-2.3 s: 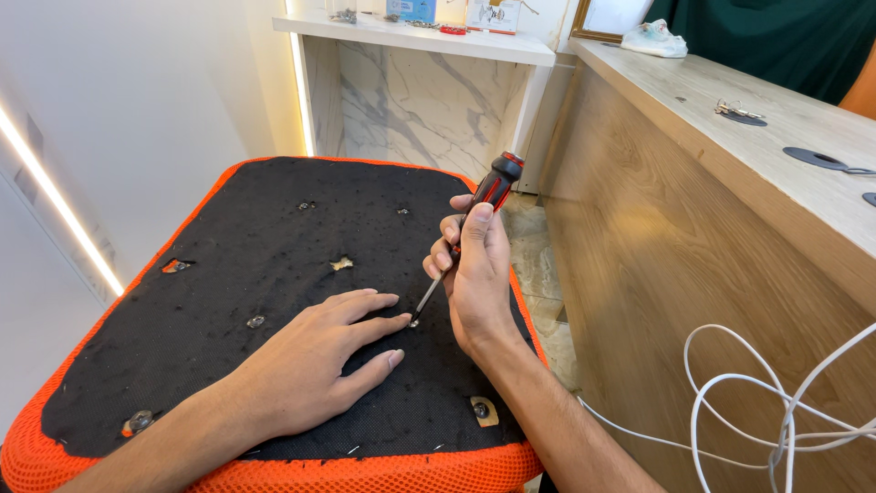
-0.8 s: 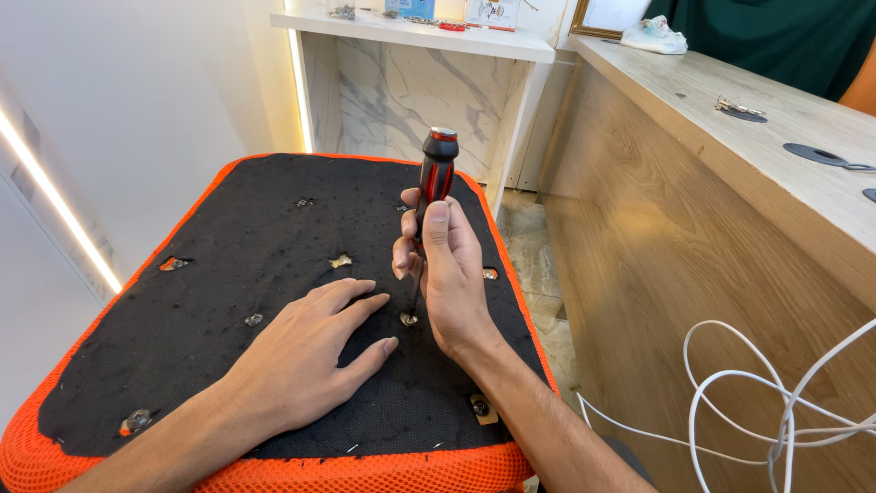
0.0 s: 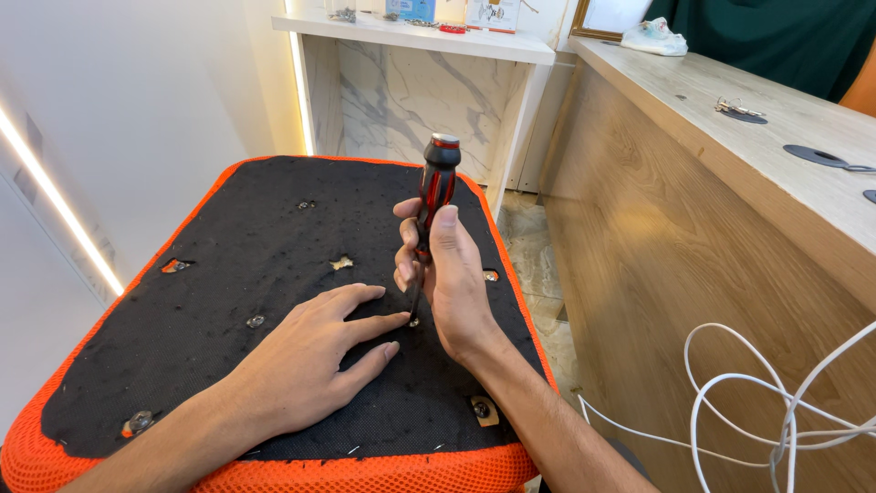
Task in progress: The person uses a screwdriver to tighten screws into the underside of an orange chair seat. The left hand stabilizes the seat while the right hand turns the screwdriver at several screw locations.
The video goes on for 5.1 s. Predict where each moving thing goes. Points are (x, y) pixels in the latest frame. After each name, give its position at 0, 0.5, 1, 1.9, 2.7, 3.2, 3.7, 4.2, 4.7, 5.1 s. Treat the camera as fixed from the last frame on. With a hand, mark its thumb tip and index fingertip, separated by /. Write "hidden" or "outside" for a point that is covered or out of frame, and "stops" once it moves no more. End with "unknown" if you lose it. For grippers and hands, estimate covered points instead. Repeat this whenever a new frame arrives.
red and black screwdriver: (431, 219) (438, 218) (448, 222) (435, 218) (447, 219) (454, 218) (446, 218) (453, 223) (463, 227) (449, 221)
left hand: (390, 355)/(406, 317) (375, 343)/(376, 283) stops
right hand: (448, 207)/(401, 211) (435, 210)/(420, 212) (451, 203)/(419, 209) (445, 208)/(414, 203) (442, 205)/(429, 212) (471, 206)/(429, 202) (464, 205)/(422, 200) (424, 240)/(436, 206) (445, 208)/(439, 216) (443, 202)/(435, 208)

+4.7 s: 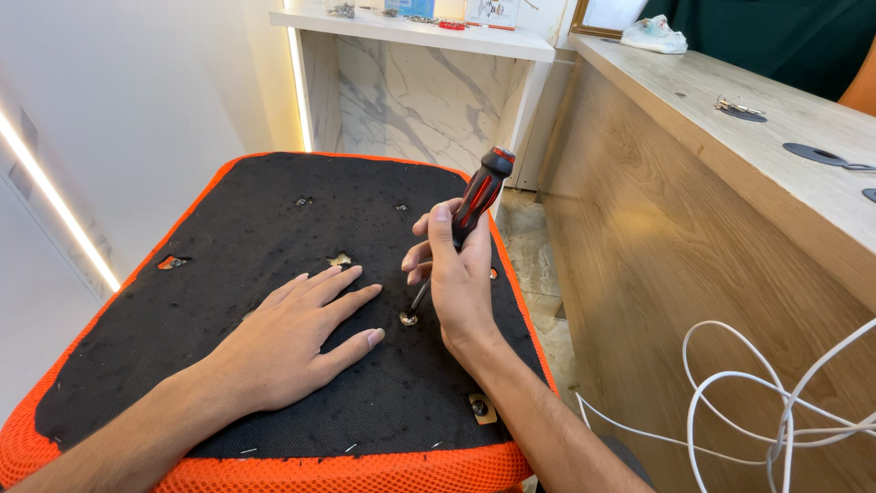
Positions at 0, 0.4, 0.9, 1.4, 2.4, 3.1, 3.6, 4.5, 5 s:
red and black screwdriver: (463, 225) (449, 218) (456, 223) (439, 216) (439, 215) (454, 220) (447, 216) (437, 216) (438, 216)
right hand: (445, 205)/(439, 213) (443, 199)/(434, 205) (464, 202)/(437, 200) (445, 204)/(412, 205) (454, 201)/(420, 198) (469, 202)/(431, 197) (463, 203)/(427, 197) (470, 195)/(415, 210) (466, 199)/(428, 210)

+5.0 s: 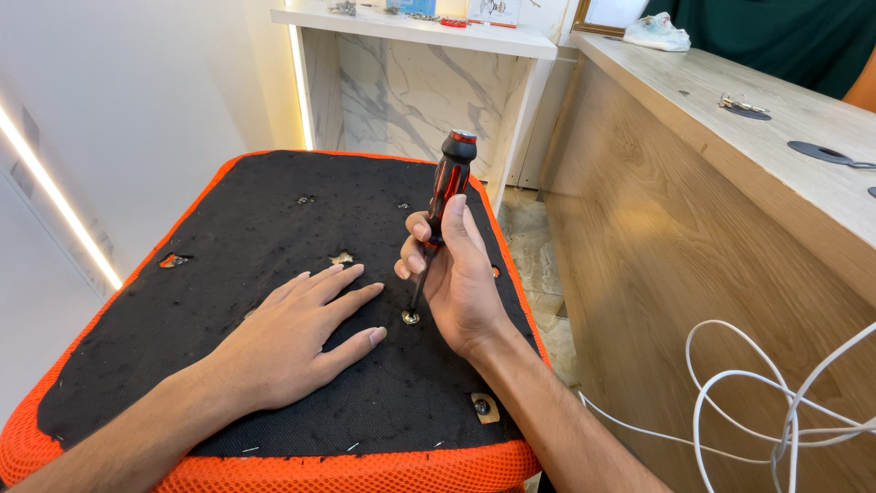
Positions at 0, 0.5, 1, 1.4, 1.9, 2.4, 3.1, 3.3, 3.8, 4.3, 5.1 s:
red and black screwdriver: (441, 215) (440, 216) (438, 213) (448, 215) (449, 217) (451, 221) (436, 233) (426, 239) (435, 247) (437, 237) (423, 243)
left hand: (375, 337)/(376, 284) (374, 338)/(377, 285) (375, 337)/(376, 284) (374, 336)/(376, 284) (373, 337)/(375, 285) (374, 338)/(375, 286) (371, 334)/(375, 284) (369, 334)/(374, 284) (369, 331)/(371, 284) (389, 453)/(381, 316) (357, 358)/(362, 283)
right hand: (469, 198)/(431, 209) (476, 189)/(417, 220) (465, 196)/(403, 200) (473, 198)/(428, 193) (441, 198)/(447, 170) (442, 211)/(484, 147) (411, 229)/(433, 150) (414, 246)/(418, 149) (400, 254)/(443, 160) (427, 240)/(460, 154) (408, 249)/(429, 160)

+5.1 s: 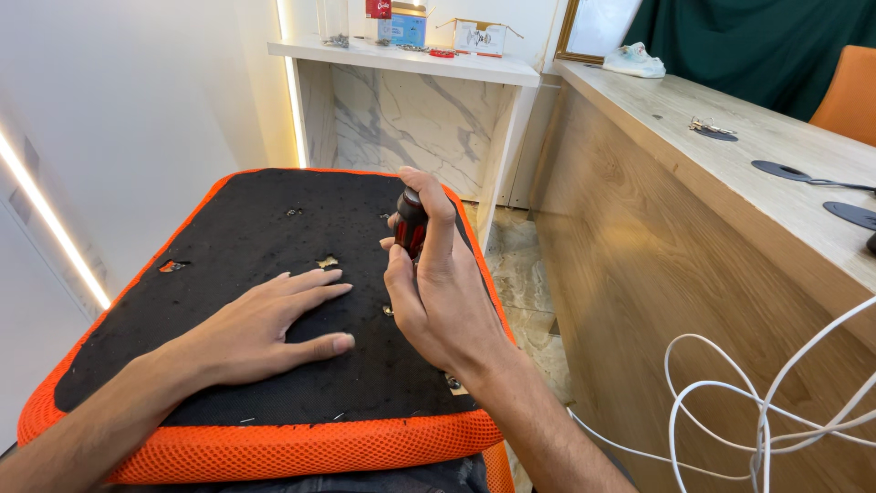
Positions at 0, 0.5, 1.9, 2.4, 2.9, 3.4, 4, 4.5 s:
red and black screwdriver: (405, 244) (420, 237) (413, 242) (433, 240) (446, 237) (389, 248) (384, 243) (423, 242)
left hand: (347, 355)/(353, 288) (344, 342)/(350, 288) stops
right hand: (393, 250)/(409, 170) (397, 237)/(434, 164) (389, 245)/(423, 169) (424, 230)/(461, 166) (440, 220)/(483, 151) (366, 258)/(384, 185) (372, 261)/(381, 180) (402, 240)/(437, 170)

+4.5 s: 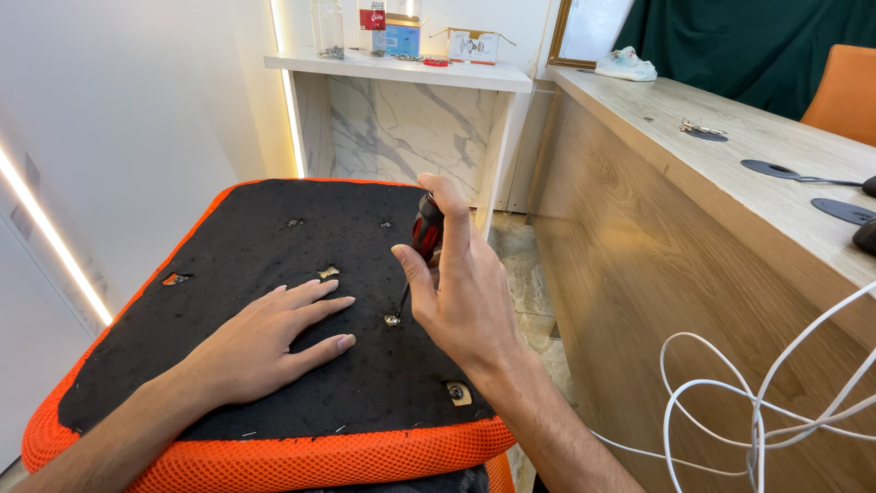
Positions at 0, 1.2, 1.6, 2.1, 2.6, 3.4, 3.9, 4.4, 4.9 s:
red and black screwdriver: (420, 251) (455, 237) (444, 247) (443, 250) (421, 244) (420, 243) (403, 241) (405, 249) (417, 244)
left hand: (344, 344)/(350, 302) (354, 351)/(389, 321) (364, 355)/(392, 320) (364, 354)/(386, 322) (363, 354)/(380, 319) (343, 347)/(361, 304) stops
right hand: (400, 249)/(432, 180) (446, 235)/(495, 173) (438, 242)/(483, 176) (436, 245)/(478, 177) (404, 249)/(438, 172) (400, 243)/(433, 168) (390, 254)/(406, 166) (382, 253)/(411, 172) (398, 245)/(433, 170)

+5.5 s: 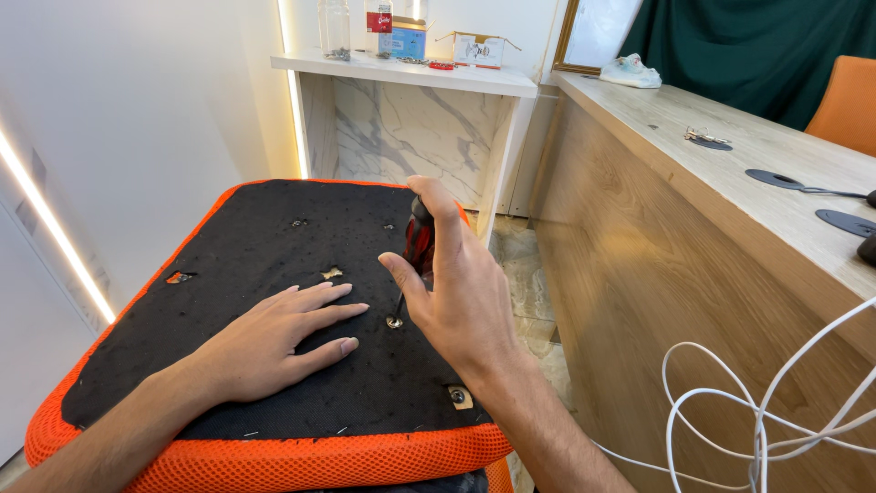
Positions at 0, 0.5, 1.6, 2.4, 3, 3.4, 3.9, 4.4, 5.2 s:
red and black screwdriver: (416, 253) (434, 246) (424, 248) (417, 250) (428, 250) stops
right hand: (389, 258)/(422, 176) (411, 249)/(448, 168) (408, 250)/(441, 173) (400, 253)/(437, 178) (406, 251)/(441, 177) (408, 246)/(442, 177) (420, 241)/(448, 172) (409, 249)/(452, 179) (410, 246)/(445, 173)

